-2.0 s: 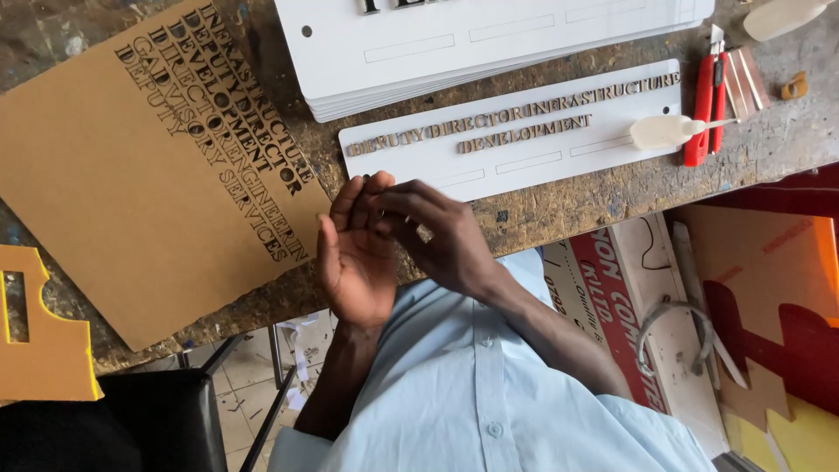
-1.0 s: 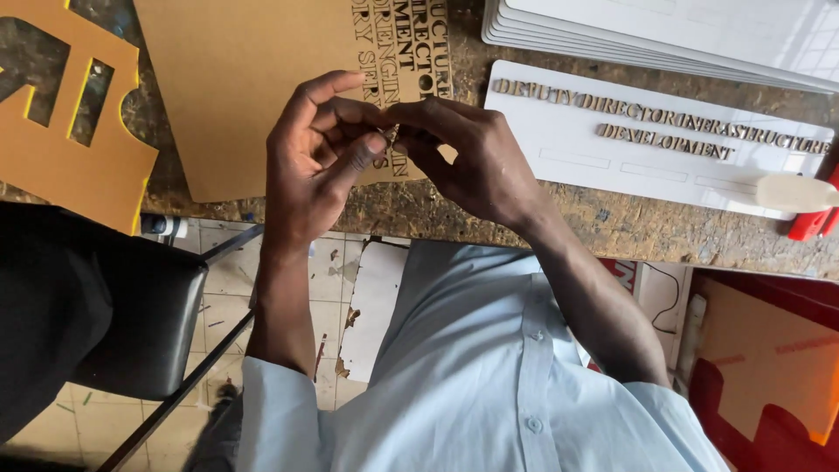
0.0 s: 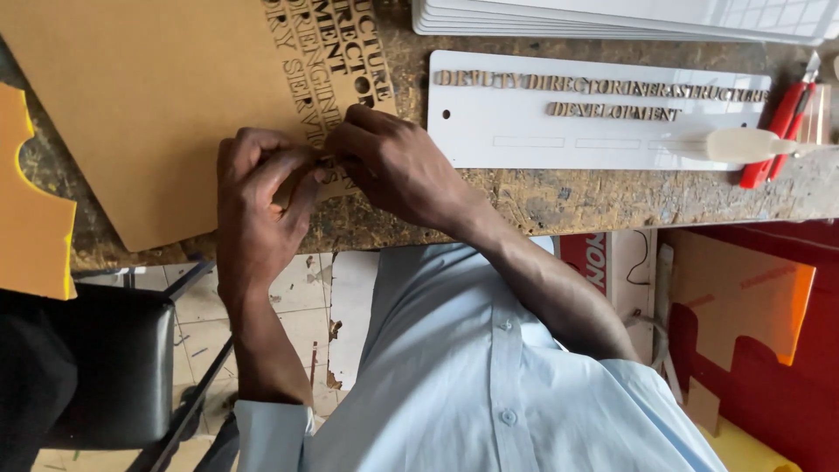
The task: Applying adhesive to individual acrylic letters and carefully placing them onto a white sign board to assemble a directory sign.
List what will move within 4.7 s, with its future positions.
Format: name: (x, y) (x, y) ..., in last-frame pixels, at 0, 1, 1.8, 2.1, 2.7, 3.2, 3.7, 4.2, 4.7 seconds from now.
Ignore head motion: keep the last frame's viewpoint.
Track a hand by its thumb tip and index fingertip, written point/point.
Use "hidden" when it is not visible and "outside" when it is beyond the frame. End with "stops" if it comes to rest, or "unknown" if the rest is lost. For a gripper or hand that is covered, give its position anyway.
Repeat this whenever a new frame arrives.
tiny cut-out letter piece: (324, 159) (312, 162) (318, 165) (317, 163) (318, 164) (322, 165) (323, 163) (385, 156) (427, 174)
left hand: (320, 170)/(316, 157) (301, 165)/(307, 162) (307, 169)/(310, 165) (305, 168)/(309, 163) (307, 171)/(308, 165) (309, 167)/(313, 160) (310, 162)/(307, 156) (311, 161)/(311, 156) (322, 164)/(320, 146)
right hand: (340, 155)/(335, 151) (340, 158)/(323, 155) (343, 160)/(327, 158) (342, 158)/(327, 157) (341, 159)/(324, 161) (354, 174)/(328, 164) (367, 172)/(335, 166) (412, 165)/(385, 160) (449, 191)/(422, 181)

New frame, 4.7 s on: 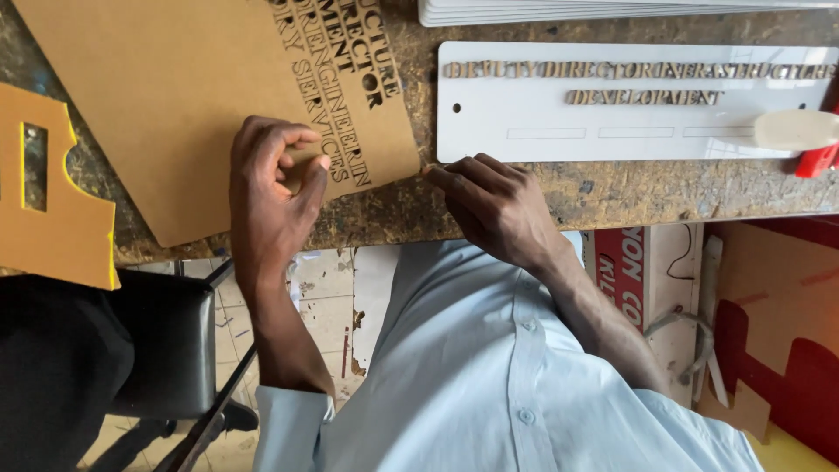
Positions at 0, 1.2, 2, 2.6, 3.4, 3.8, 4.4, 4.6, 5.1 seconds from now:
small white glue bottle with thin nozzle: (794, 130) (794, 130) (794, 130) (787, 132) (751, 148) (705, 181) (587, 193) (619, 194) (711, 263)
left hand: (324, 163)/(321, 145) (505, 165)/(523, 160) (767, 175)/(772, 171) outside outside (778, 223)/(772, 226) (620, 241)/(591, 237) (654, 237)/(630, 228) (816, 271)/(804, 264)
right hand: (451, 186)/(423, 177) (622, 177)/(614, 160) outside (801, 138)/outside (768, 167)/outside (730, 185)/(782, 157) (596, 209)/(618, 183) (619, 210)/(647, 187) (717, 275)/(738, 252)

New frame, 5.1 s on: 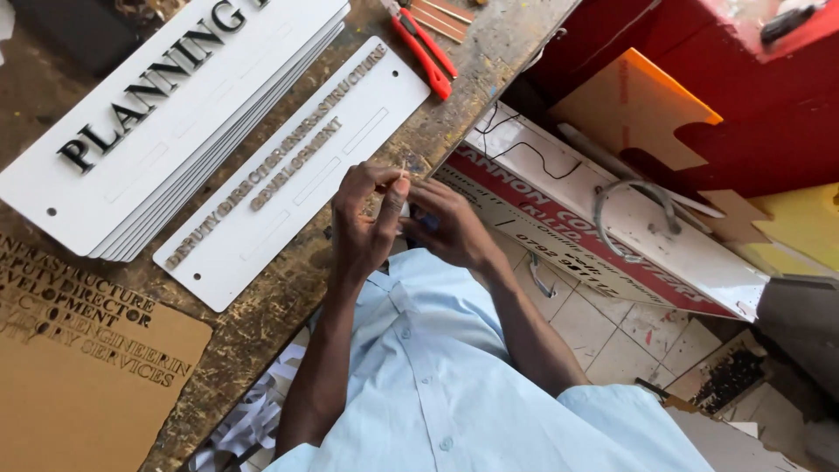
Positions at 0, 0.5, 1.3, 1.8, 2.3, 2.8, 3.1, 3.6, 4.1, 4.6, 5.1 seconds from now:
small white glue bottle with thin nozzle: (404, 210) (398, 217) (382, 230) (421, 232) (458, 219) (459, 212) stops
red utility knife: (422, 51) (422, 51) (422, 51) (415, 35) (489, 150) (483, 156) (476, 155) stops
left hand: (403, 178)/(408, 175) (419, 195)/(426, 183) (383, 187)/(398, 192) (415, 187)/(436, 181) (450, 174)/(464, 167) (442, 170)/(454, 166) stops
right hand: (391, 222)/(386, 199) (435, 182)/(420, 181) (512, 92)/(517, 115) (413, 55)/(425, 20) (486, 177)/(487, 137) (490, 169)/(476, 142) (483, 162)/(468, 143) (482, 158)/(462, 139) (481, 159)/(457, 139) stops

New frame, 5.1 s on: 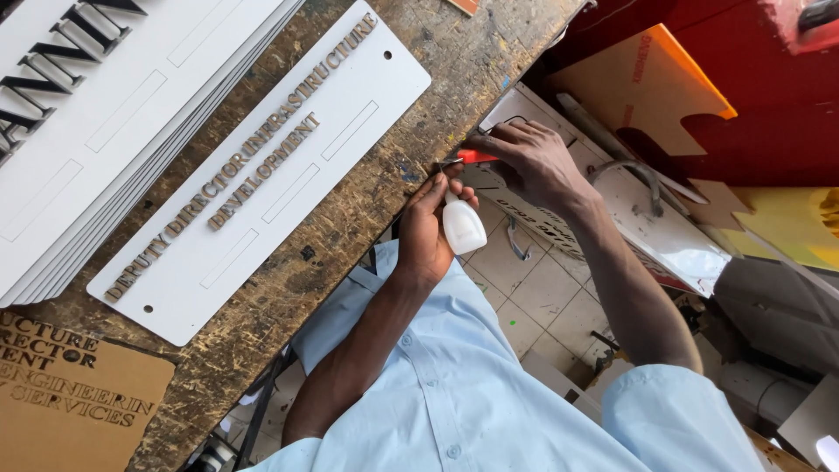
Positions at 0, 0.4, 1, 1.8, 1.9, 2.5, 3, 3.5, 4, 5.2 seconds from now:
small white glue bottle with thin nozzle: (463, 226) (457, 233) (416, 244) (332, 225) (326, 213) (345, 223) (380, 229) (386, 208) (393, 206) (376, 212)
red utility knife: (477, 156) (500, 140) (478, 36) (485, 47) stops
white Deputy Director sign board: (261, 172) (261, 172) (261, 172) (261, 172) (269, 178) (272, 181) (307, 192) (301, 200) stops
left hand: (442, 176)/(461, 166) (440, 181)/(458, 170) (402, 206)/(419, 183) (231, 292)/(221, 274) (234, 293)/(227, 279) (263, 283)/(254, 267) (292, 282)/(286, 267) (261, 256)/(250, 237) (262, 249)/(251, 229) (250, 254)/(245, 240)
right hand: (485, 161)/(465, 142) (485, 157)/(488, 123) (452, 90)/(467, 46) (322, 237)/(311, 200) (321, 228)/(313, 190) (328, 236)/(328, 202) (365, 239)/(368, 212) (373, 216)/(375, 180) (380, 213)/(387, 178) (365, 224)/(373, 178)

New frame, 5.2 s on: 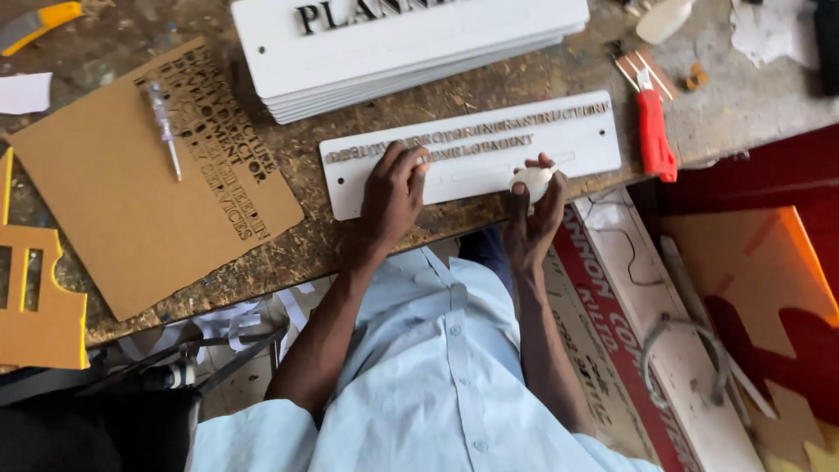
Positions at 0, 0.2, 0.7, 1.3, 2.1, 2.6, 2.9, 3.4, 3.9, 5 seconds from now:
small white glue bottle with thin nozzle: (531, 182) (506, 176) (490, 171) (517, 169) (519, 168) (521, 168) (519, 167) (521, 171) (515, 168) (574, 140)
left hand: (425, 163)/(429, 153) (420, 163)/(426, 153) (407, 172)/(410, 159) (414, 166)/(419, 155) (418, 168)/(420, 156) (424, 170)/(425, 163) (427, 170)/(428, 162) (431, 167)/(432, 159) (425, 171)/(427, 155) (443, 171)/(462, 148)
right hand: (519, 185)/(544, 158) (495, 180)/(521, 148) (477, 177)/(502, 146) (507, 176)/(516, 160) (522, 174)/(527, 157) (524, 176)/(526, 160) (524, 175)/(526, 159) (526, 177)/(530, 164) (521, 174)/(522, 159) (566, 146)/(559, 134)

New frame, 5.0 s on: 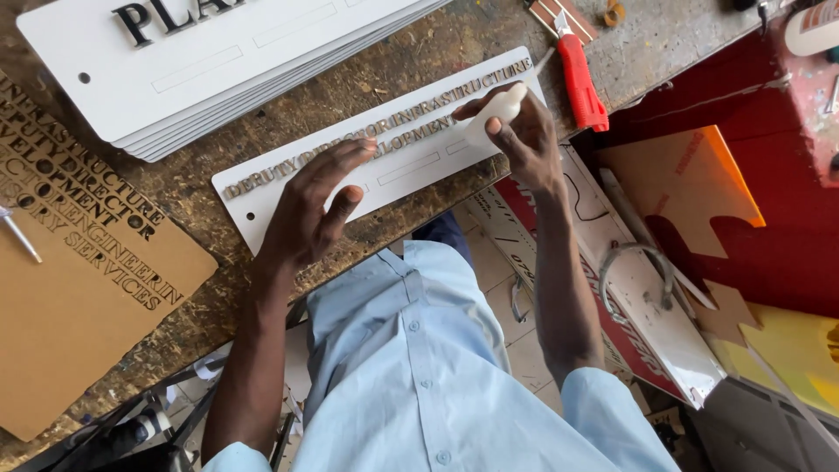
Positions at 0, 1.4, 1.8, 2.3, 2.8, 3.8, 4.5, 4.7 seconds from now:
small white glue bottle with thin nozzle: (496, 115) (443, 138) (442, 141) (451, 153) (473, 137) (402, 161) (424, 156) (456, 130)
row of acrylic letters spelling DEVELOPMENT: (409, 136) (409, 137) (411, 145) (414, 155) (434, 148) (379, 168) (386, 174) (399, 166)
left hand: (354, 192)/(374, 150) (413, 210)/(420, 157) (407, 204)/(410, 158) (410, 210)/(414, 171) (427, 201)/(430, 156) (370, 193)/(376, 162) (361, 199)/(372, 173) (378, 192)/(383, 161)
right hand: (488, 126)/(479, 108) (438, 161)/(438, 139) (429, 166)/(431, 140) (433, 173)/(432, 148) (461, 158)/(458, 131) (391, 185)/(399, 160) (410, 183)/(406, 155) (455, 150)/(453, 126)

